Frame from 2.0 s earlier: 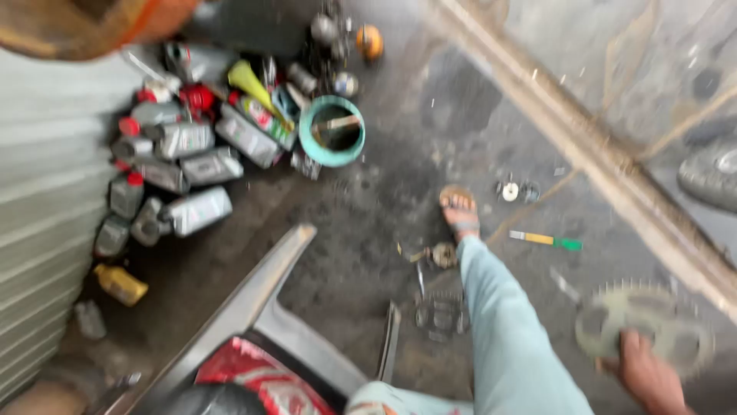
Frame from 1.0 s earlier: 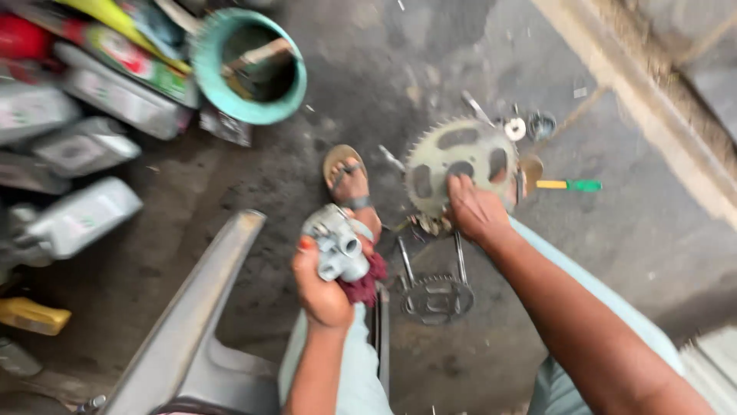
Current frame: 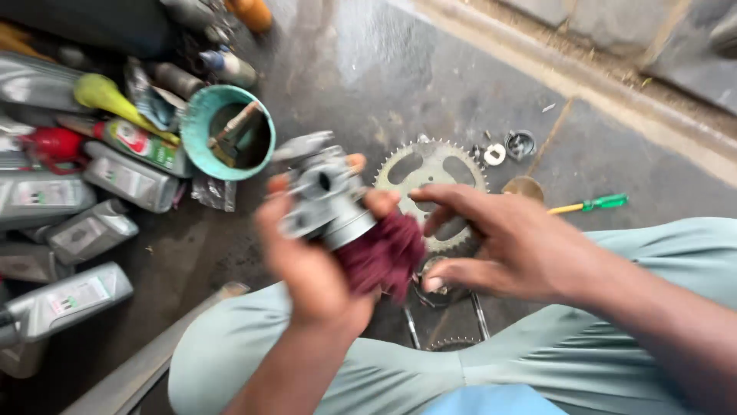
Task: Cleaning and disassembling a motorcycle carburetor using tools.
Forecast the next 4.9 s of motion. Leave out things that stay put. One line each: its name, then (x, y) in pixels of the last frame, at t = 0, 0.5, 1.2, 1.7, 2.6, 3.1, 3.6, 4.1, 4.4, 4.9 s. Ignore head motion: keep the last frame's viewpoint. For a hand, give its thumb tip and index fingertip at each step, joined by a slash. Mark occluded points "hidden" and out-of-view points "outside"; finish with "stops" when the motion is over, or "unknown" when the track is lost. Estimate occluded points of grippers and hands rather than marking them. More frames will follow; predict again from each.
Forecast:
grey metal carburetor body: (324, 196) (360, 205) (424, 218) (443, 222) (456, 244) (458, 243) (462, 246) (457, 236) (457, 241) (457, 244)
maroon rag: (383, 254) (441, 249) (481, 251) stops
thin yellow wire: hidden hidden (521, 167) (518, 194) (510, 255) (505, 252) (501, 249) (491, 234) (486, 240) (492, 247)
left hand: (290, 193)/(355, 172) (321, 203)/(364, 191) (389, 189)/(452, 198) (385, 182)/(469, 204) (412, 222)/(466, 207) (419, 218)/(465, 204) (432, 229)/(469, 206) (441, 226)/(458, 205) (432, 220)/(459, 203) (441, 231)/(461, 208)
right hand: (433, 269)/(427, 196) (444, 245)/(452, 218) (517, 187)/(511, 155) (541, 195)/(538, 177) (530, 273)/(548, 261) (516, 278)/(535, 265) (501, 269)/(521, 259) (491, 260)/(515, 255) (497, 249)/(517, 247) (495, 261)/(520, 259)

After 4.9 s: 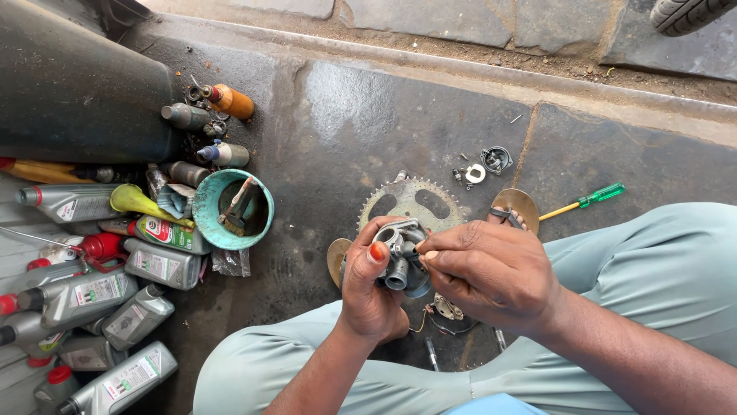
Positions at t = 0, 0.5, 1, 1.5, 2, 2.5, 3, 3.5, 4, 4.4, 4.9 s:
thin yellow wire: (419, 254) (424, 249) (429, 246) (433, 242) (424, 255) (417, 246) (430, 236) (465, 213) (445, 238) (422, 247) (415, 245)
left hand: (376, 248)/(408, 225) (386, 246)/(409, 227) (397, 247)/(419, 231) (389, 244)/(416, 230) (383, 243)/(408, 230) (386, 235)/(401, 228) (365, 231)/(393, 222) (350, 259)/(398, 230) (356, 239)/(398, 221) (370, 238)/(403, 221) (374, 239)/(406, 222)
right hand: (429, 266)/(441, 259) (431, 273)/(427, 254) (445, 259)/(447, 246) (442, 253)/(450, 242) (433, 266)/(444, 255) (420, 257)/(432, 253) (440, 244)/(462, 245) (483, 211)/(481, 187) (454, 241)/(455, 210) (437, 255)/(444, 243) (425, 254)/(435, 244)

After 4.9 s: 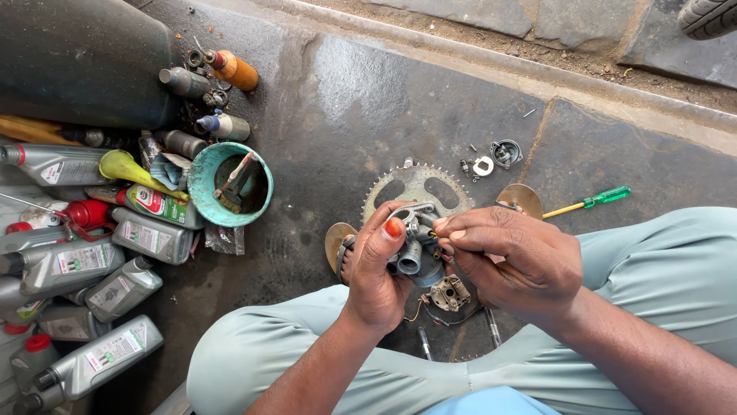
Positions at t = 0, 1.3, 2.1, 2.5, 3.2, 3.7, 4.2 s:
grey metal carburetor body: (415, 243) (417, 239) (421, 240) (417, 239) (413, 231) (403, 229) (400, 247)
thin yellow wire: (434, 234) hidden (443, 226) (434, 226) (458, 210) (477, 197) (491, 205)
left hand: (390, 225)/(420, 210) (403, 221)/(418, 215) (411, 224)/(425, 213) (407, 221)/(419, 211) (415, 223)/(417, 209) (385, 213)/(398, 199) (354, 238)/(408, 214)
right hand: (444, 244)/(456, 235) (443, 245)/(450, 231) (461, 231)/(460, 218) (451, 239)/(459, 230) (436, 237)/(451, 231) (486, 209)/(511, 218) (498, 199)/(509, 177)

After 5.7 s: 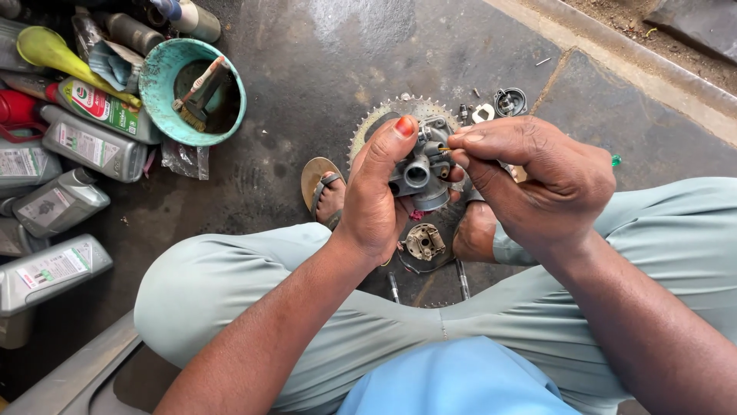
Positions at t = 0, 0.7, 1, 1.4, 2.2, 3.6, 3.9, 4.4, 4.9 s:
grey metal carburetor body: (423, 165) (421, 162) (419, 161) (422, 161) (407, 153) (422, 171) (423, 170) (418, 169) (413, 166)
thin yellow wire: (444, 150) (441, 143) (440, 140) (455, 131) (496, 108) (446, 162) (448, 161) hidden hidden
left hand: (401, 123)/(437, 133) (402, 125)/(425, 135) (401, 124)/(423, 135) (415, 135)/(426, 128) (381, 123)/(406, 115) (391, 147)/(429, 132) (395, 147)/(429, 133) (391, 142)/(425, 136) (382, 131)/(417, 138)
right hand: (462, 149)/(471, 139) (448, 158)/(456, 149) (447, 153)/(455, 144) (445, 153)/(456, 146) (514, 114)/(533, 119) (460, 181)/(481, 170) (454, 181)/(473, 170) (441, 184)/(456, 173) (439, 190)/(448, 174)

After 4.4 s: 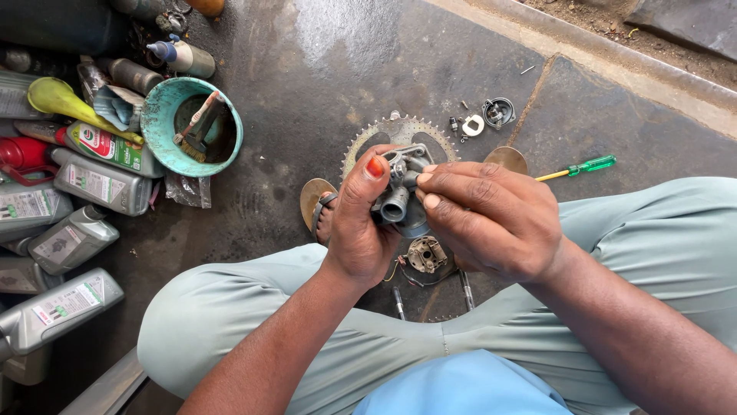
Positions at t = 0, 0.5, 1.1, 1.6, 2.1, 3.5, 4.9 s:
grey metal carburetor body: (403, 189) (399, 186) (397, 187) (398, 186) (404, 191) (412, 200) (420, 203)
thin yellow wire: hidden hidden hidden hidden (494, 161) (442, 190) hidden
left hand: (374, 166)/(408, 157) (367, 155)/(402, 159) (366, 153)/(400, 161) (363, 153)/(404, 162) (361, 159)/(411, 152) (397, 180)/(426, 167) (413, 173)/(433, 174)
right hand: (423, 204)/(434, 194) (423, 209)/(428, 194) (423, 208)/(426, 193) (423, 205)/(427, 193) (507, 175)/(536, 176) (443, 213)/(455, 195) (458, 196)/(459, 178)

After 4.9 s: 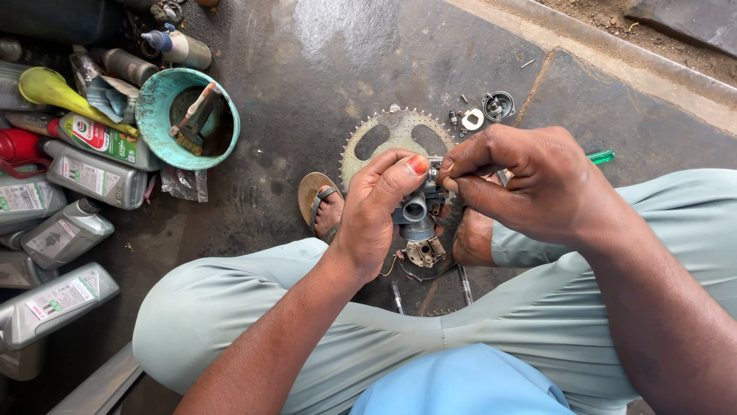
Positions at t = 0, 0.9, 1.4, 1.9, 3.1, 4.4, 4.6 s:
grey metal carburetor body: (419, 196) (415, 202) (408, 189) stops
thin yellow wire: hidden (519, 134) (471, 142) (503, 143) hidden (436, 185) (435, 183)
left hand: (412, 165)/(432, 167) (394, 171)/(436, 167) (384, 159)/(424, 157) (378, 153)/(418, 149) (387, 153)/(416, 156) (373, 156)/(418, 148) (376, 157)/(419, 153)
right hand: (458, 188)/(458, 170) (528, 132)/(534, 114) (481, 157)/(478, 112) (480, 156)/(472, 141) (425, 202)/(424, 185) (456, 186)/(475, 177) (448, 200)/(464, 181)

